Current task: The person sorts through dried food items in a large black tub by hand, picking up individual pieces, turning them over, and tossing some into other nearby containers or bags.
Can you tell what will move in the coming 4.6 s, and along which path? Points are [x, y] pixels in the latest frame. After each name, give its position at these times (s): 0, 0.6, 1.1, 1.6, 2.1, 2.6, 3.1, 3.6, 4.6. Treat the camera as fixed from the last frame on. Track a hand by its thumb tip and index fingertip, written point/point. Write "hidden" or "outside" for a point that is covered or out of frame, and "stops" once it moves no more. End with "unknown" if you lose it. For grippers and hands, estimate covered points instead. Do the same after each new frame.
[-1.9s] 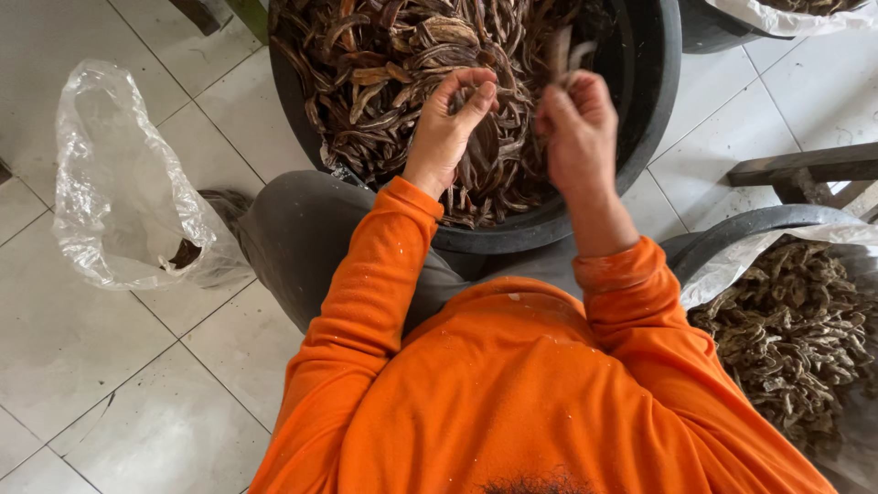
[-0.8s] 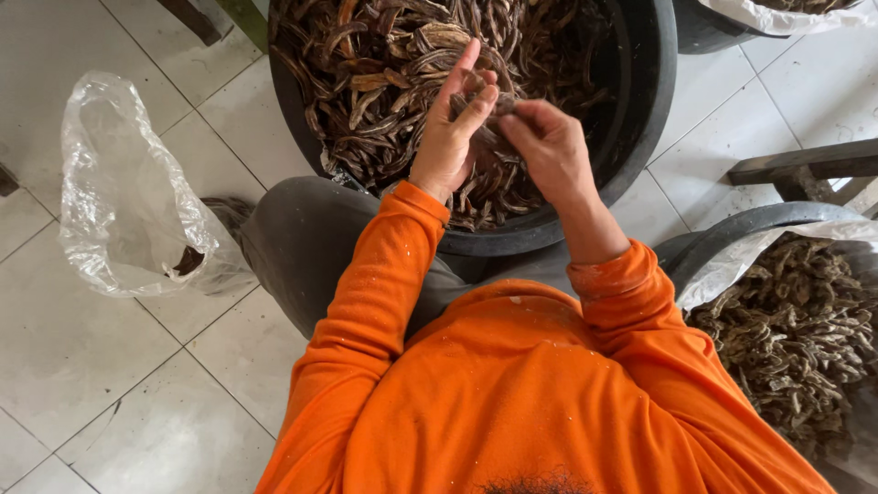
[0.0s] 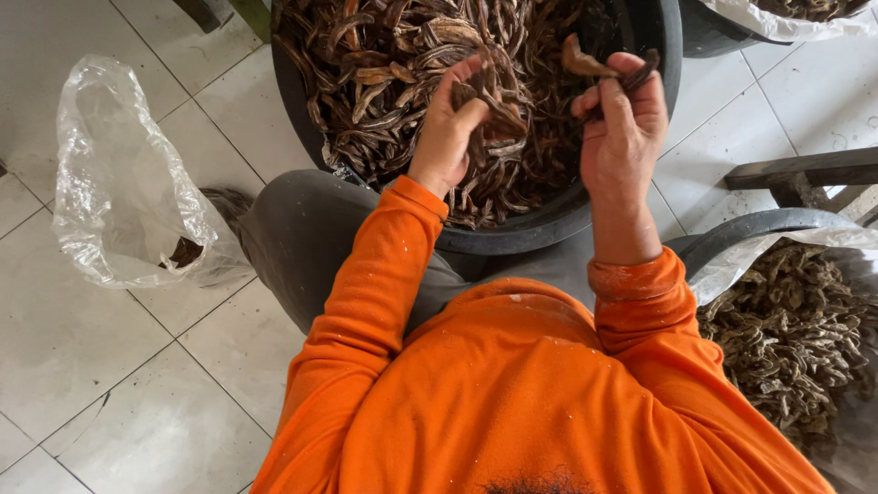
handful of dried banana strips: [494, 110] [498, 106] [501, 99] [506, 91] [509, 107] [500, 114] [502, 126] hidden hidden
handful of dried banana strips: hidden hidden hidden hidden hidden hidden hidden [427, 62] [407, 60]
left hand: [483, 111]/[481, 63] [497, 123]/[497, 54] [497, 118]/[500, 59] [505, 103]/[498, 80] [508, 135]/[510, 86] [511, 125]/[515, 109] [498, 101]/[516, 87] [441, 97]/[408, 80] [388, 98]/[369, 53]
right hand: [605, 82]/[609, 61] [519, 139]/[515, 111] [514, 153]/[517, 112] [542, 126]/[548, 91] [593, 91]/[585, 87] [546, 113]/[549, 82] [505, 131]/[510, 112] [440, 78]/[436, 23] [547, 42]/[564, 23]

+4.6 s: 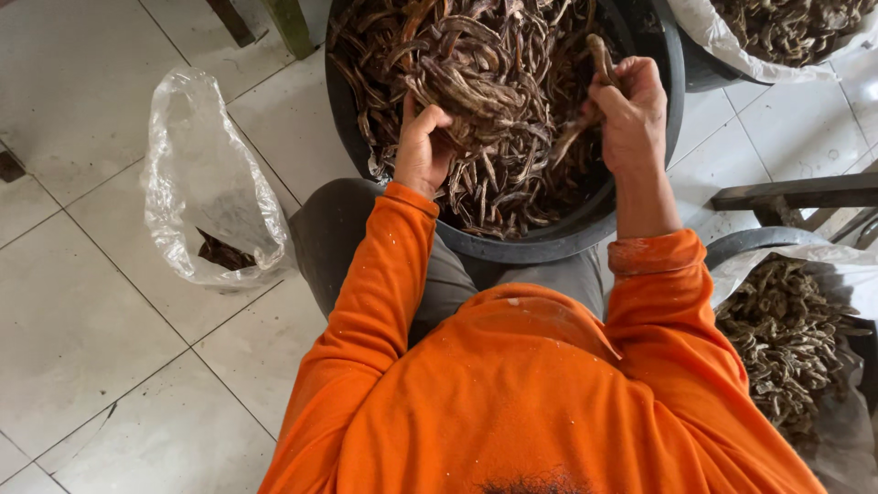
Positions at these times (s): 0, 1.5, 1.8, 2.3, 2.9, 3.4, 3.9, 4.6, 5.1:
handful of dried banana strips: hidden hidden hidden hidden hidden [472, 186] [498, 126] [502, 120] [493, 128]
left hand: [444, 118]/[425, 74] [468, 103]/[422, 64] [501, 129]/[503, 124] [474, 104]/[473, 86] [510, 162]/[507, 115] [390, 107]/[375, 87] [486, 146]/[475, 94] [505, 133]/[498, 132] [494, 130]/[497, 123]
right hand: [599, 83]/[617, 68] [553, 119]/[556, 91] [509, 117]/[523, 99] [558, 104]/[561, 87] [585, 107]/[593, 74] [485, 206]/[493, 168] [542, 120]/[536, 126] [522, 132]/[530, 126] [570, 112]/[558, 115]

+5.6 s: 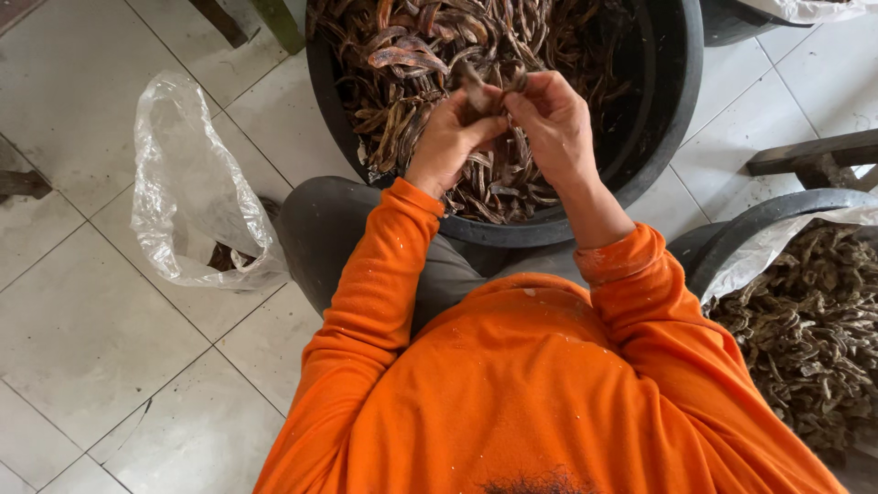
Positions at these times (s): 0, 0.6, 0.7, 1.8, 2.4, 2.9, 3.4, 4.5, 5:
handful of dried banana strips: [488, 99] [477, 95] [473, 95] [501, 113] [504, 111] [518, 114] hidden hidden hidden
handful of dried banana strips: hidden hidden hidden hidden hidden hidden hidden [439, 105] [420, 67]
left hand: [498, 121]/[501, 101] [482, 100]/[479, 87] [471, 95]/[472, 88] [487, 101]/[503, 91] [511, 122]/[516, 104] [520, 135]/[520, 104] [503, 128]/[515, 110] [427, 127]/[388, 83] [430, 94]/[406, 60]
right hand: [511, 95]/[513, 87] [499, 104]/[498, 91] [527, 83]/[522, 81] [526, 96]/[534, 86] [518, 121]/[517, 117] [526, 125]/[532, 102] [619, 100]/[620, 80] [464, 148]/[456, 130] [506, 104]/[523, 39]

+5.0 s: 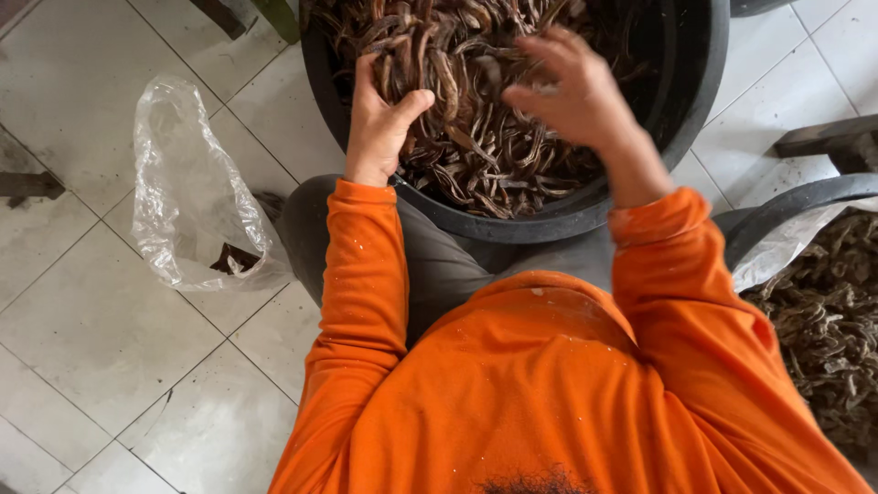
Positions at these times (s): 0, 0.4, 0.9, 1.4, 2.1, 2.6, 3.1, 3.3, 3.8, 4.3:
handful of dried banana strips: [418, 66] [445, 91] [400, 81] [406, 84] [444, 104] [478, 102] [483, 121] [454, 116] [475, 97] [490, 101]
left hand: [430, 94]/[404, 60] [433, 101]/[439, 59] [385, 79]/[388, 46] [397, 79]/[375, 60] [430, 86]/[429, 54] [489, 97]/[485, 73] [487, 104]/[491, 93] [442, 78]/[442, 64] [485, 104]/[478, 61] [504, 116]/[500, 70]
right hand: [509, 99]/[524, 30] [486, 86]/[471, 60] [499, 130]/[477, 119] [541, 60]/[541, 50] [553, 65]/[548, 39] [520, 89]/[516, 84] [524, 73]/[519, 64] [623, 19]/outside [507, 111]/[506, 95] [523, 110]/[519, 93]

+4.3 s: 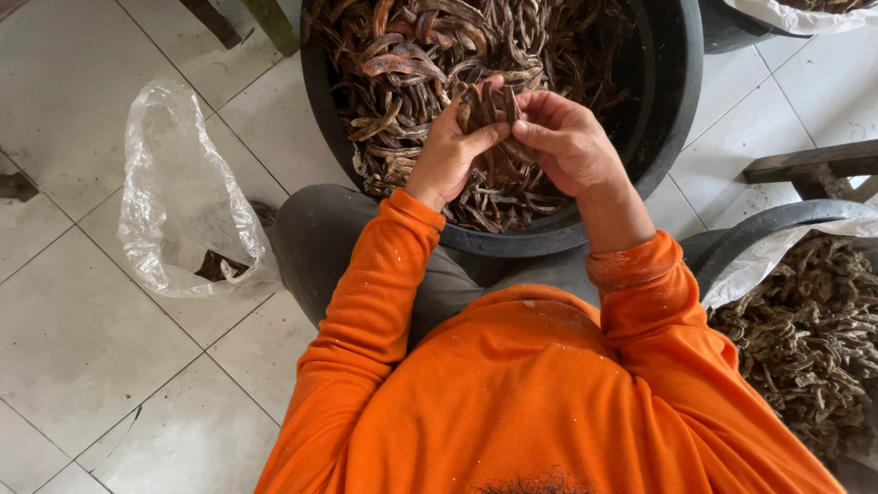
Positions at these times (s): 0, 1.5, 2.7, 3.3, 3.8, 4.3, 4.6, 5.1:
handful of dried banana strips: [488, 113] [474, 112] [485, 124] [483, 131] [499, 140] [524, 119] hidden hidden
left hand: [501, 128]/[499, 83] [478, 105]/[481, 93] [487, 114]/[492, 91] [494, 123]/[489, 80] [485, 102]/[501, 81] [520, 138]/[520, 122] [509, 122]/[505, 89] [497, 129]/[498, 93]
right hand: [520, 123]/[517, 106] [501, 121]/[498, 105] [596, 86]/[592, 56] [551, 110]/[565, 96] [523, 125]/[544, 90] [545, 120]/[552, 109] [584, 86]/[588, 65] [569, 108]/[601, 53]

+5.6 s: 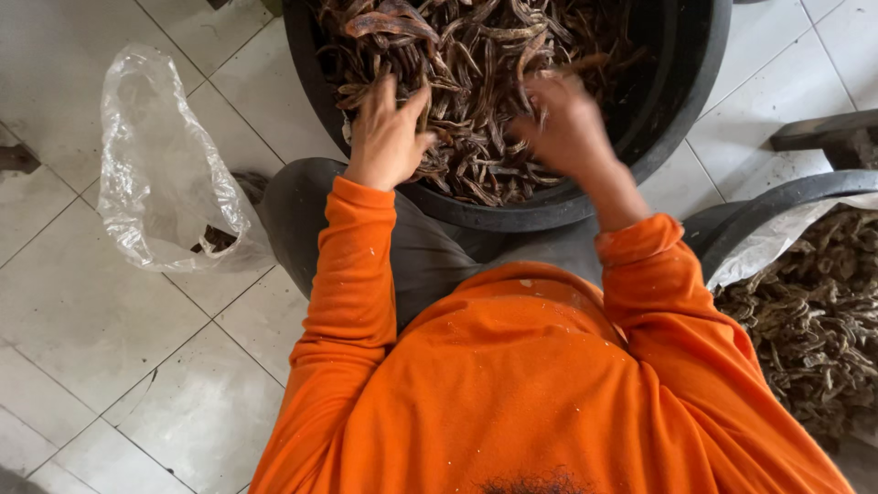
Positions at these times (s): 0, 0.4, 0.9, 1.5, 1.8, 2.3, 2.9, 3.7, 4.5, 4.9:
large black tub: [506, 21] [506, 21] [506, 21] [506, 21] [506, 21] [506, 21] [504, 18] [497, 9] [494, 21] [501, 42]
clear plastic bag: [173, 172] [173, 172] [191, 171] [238, 175] [222, 173] stops
left hand: [428, 139]/[422, 86] [389, 112]/[373, 88] [274, 142]/[274, 133] [334, 170]/[326, 164] [310, 135]/[295, 127] [357, 59]/[348, 40] [331, 18]/outside [366, 3]/outside [370, 14]/outside [373, 17]/outside
right hand: [509, 124]/[519, 79] [422, 145]/[420, 100] [515, 142]/[542, 110] [518, 180]/[545, 151] [517, 186]/[544, 157] [517, 186]/[546, 168] [516, 145]/[546, 135] outside outside outside

